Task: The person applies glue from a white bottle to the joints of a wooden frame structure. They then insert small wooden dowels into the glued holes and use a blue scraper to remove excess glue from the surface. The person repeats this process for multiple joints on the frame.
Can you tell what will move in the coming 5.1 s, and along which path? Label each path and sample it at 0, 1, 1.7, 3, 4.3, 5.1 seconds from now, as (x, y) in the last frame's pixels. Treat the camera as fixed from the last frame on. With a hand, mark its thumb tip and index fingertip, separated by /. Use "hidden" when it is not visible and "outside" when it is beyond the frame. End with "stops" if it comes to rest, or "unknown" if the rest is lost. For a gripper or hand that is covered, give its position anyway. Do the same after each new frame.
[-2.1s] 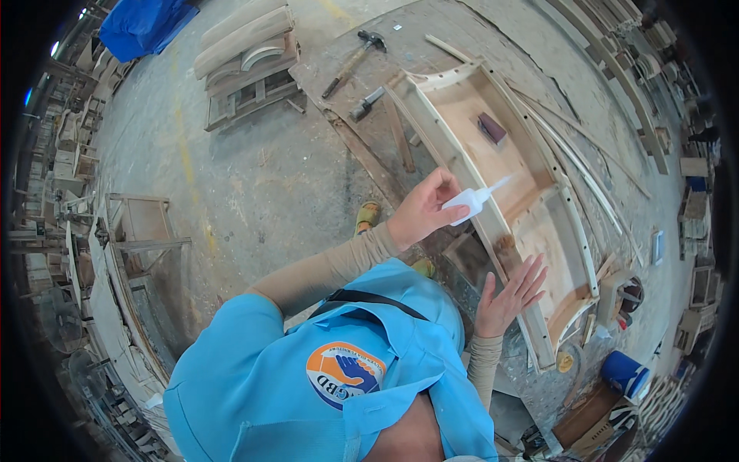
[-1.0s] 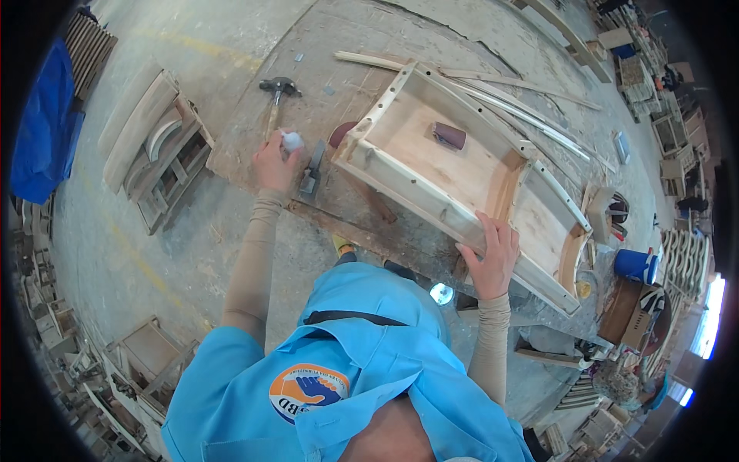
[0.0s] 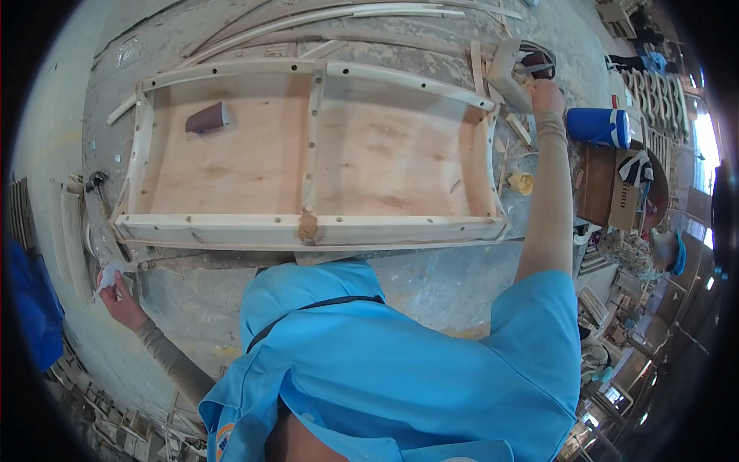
white glue bottle: (107, 277) (102, 290) (153, 179) (230, 140) (272, 136) (260, 154)
left hand: (114, 274)/(103, 271) (106, 291)/(93, 286) (154, 188)/(139, 162) (236, 150)/(228, 119) (278, 149)/(274, 116) (268, 165)/(260, 133)
right hand: (535, 87)/(535, 89) (535, 80)/(533, 78) (517, 205)/(515, 204) (509, 232)/(505, 221) (539, 116)/(537, 109) (532, 137)/(532, 134)

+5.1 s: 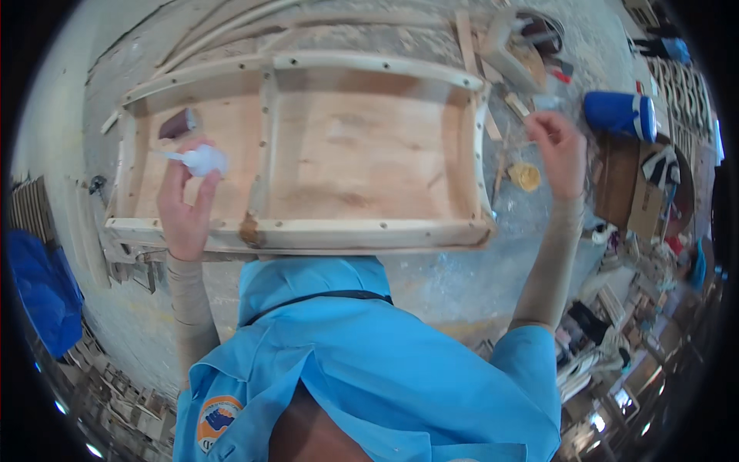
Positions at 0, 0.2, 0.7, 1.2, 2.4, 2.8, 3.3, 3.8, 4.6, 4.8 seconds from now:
white glue bottle: (203, 161) (223, 151) (249, 146) (254, 149) (352, 138) (386, 159) (438, 153) (466, 169) stops
left hand: (212, 170)/(202, 141) (230, 164)/(223, 132) (254, 161)/(249, 127) (257, 165)/(254, 131) (345, 160)/(362, 121) (382, 175)/(391, 143) (446, 157)/(444, 144) (474, 170)/(471, 161) (483, 180)/(477, 168) unknown
right hand: (532, 124)/(532, 120) (502, 213)/(499, 208) (481, 237)/(482, 228) (484, 245)/(483, 226) (501, 244)/(492, 213) (508, 246)/(498, 220) (478, 241)/(524, 222) (444, 242)/(510, 227) unknown

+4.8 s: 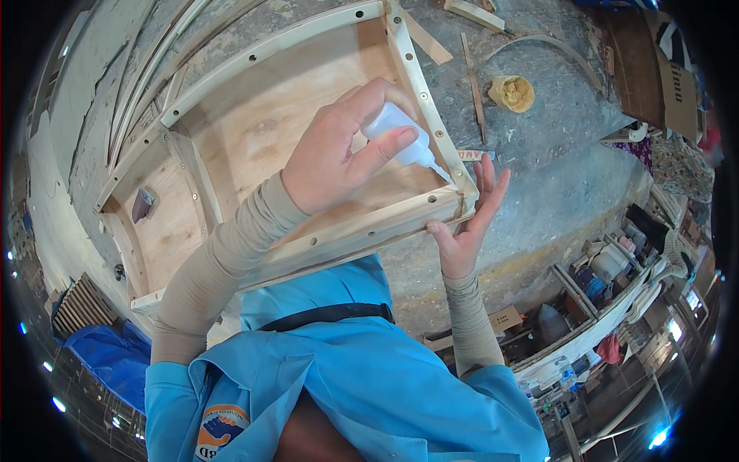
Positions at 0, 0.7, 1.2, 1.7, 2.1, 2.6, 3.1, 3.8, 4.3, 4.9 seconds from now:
white glue bottle: (396, 133) (389, 130) (252, 159) (146, 285) (154, 310) (128, 313) (120, 305) (111, 282) (112, 283) (115, 295)

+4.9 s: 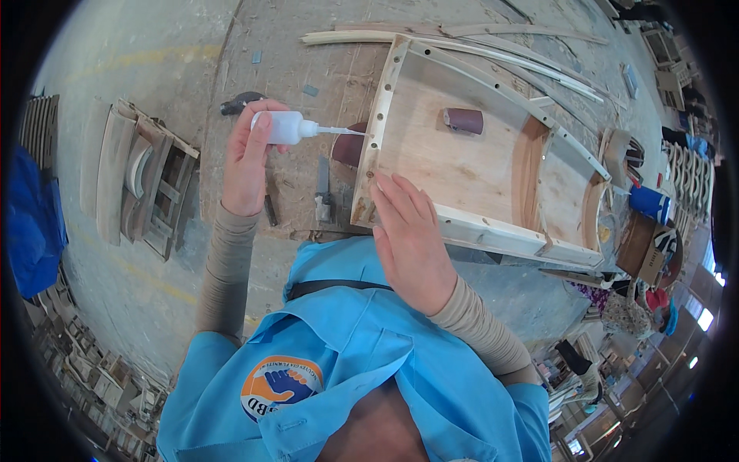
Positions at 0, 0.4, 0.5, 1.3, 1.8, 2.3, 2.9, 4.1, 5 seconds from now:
white glue bottle: (283, 127) (288, 136) (291, 142) (322, 155) (324, 156) (321, 166) (283, 135) (294, 203) (302, 95)
left hand: (262, 115)/(283, 110) (270, 125)/(282, 114) (276, 131)/(285, 119) (313, 145)/(313, 134) (313, 149)/(310, 135) (310, 160)/(308, 143) (251, 119)/(269, 113) (291, 191)/(283, 173) (303, 100)/(289, 76)
right hand: (381, 233)/(379, 188) (377, 245)/(365, 211) (380, 254)/(366, 222) (421, 237)/(457, 180) (420, 237)/(455, 180) unknown

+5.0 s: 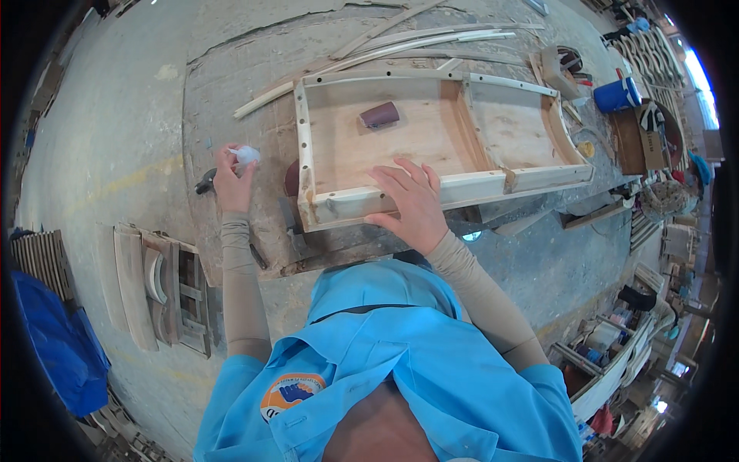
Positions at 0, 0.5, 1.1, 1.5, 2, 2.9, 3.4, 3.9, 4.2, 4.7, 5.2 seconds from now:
blue scraper blade with dark handle: (289, 219) (289, 219) (289, 219) (289, 219) (289, 219) (289, 219) (316, 218) (358, 216) (471, 208) (478, 195) (476, 197)
left hand: (253, 161)/(234, 147) (226, 185)/(201, 168) (213, 166)/(196, 153) (214, 166)/(201, 152) (215, 159)/(205, 145) (225, 182)/(218, 174) (282, 236)/(265, 223) (362, 237)/(356, 217) (468, 225)/(466, 197) (476, 213)/(474, 186) (471, 216)/(471, 190)
right hand: (371, 220)/(373, 172) (401, 218)/(406, 172) (493, 227)/(508, 195) (492, 214)/(501, 180) (501, 193)/(507, 182) (506, 188)/(509, 183) (530, 176)/(534, 159) (533, 198)/(537, 159) (535, 194)/(536, 163) (536, 193)/(536, 162) (539, 194)/(540, 157)

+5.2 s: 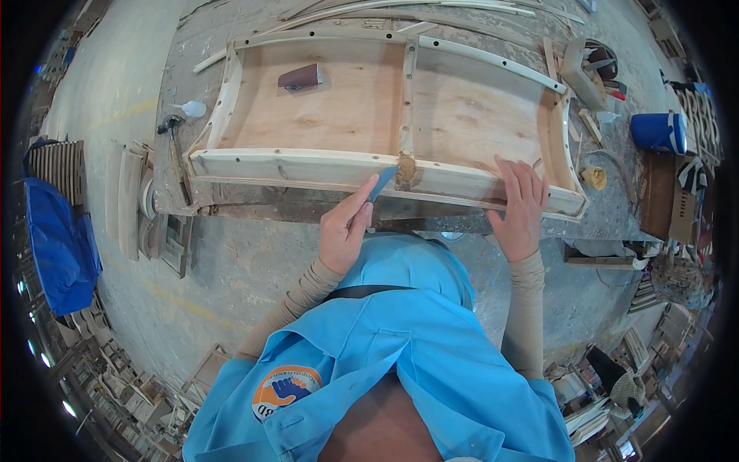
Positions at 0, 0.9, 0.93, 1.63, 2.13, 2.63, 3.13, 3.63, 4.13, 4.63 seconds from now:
blue scraper blade with dark handle: (380, 186) (386, 188) (382, 185) (386, 181) (424, 217) (380, 184) stops
left hand: (367, 207)/(373, 176) (367, 211)/(376, 181) (365, 209)/(373, 178) (370, 206)/(377, 174) (390, 222)/(406, 194) (365, 205)/(374, 176) (370, 205)/(379, 177) (369, 211)/(387, 184) (364, 205)/(374, 175) (372, 209)/(384, 181)
right hand: (494, 210)/(500, 160) (509, 211)/(519, 165) stops

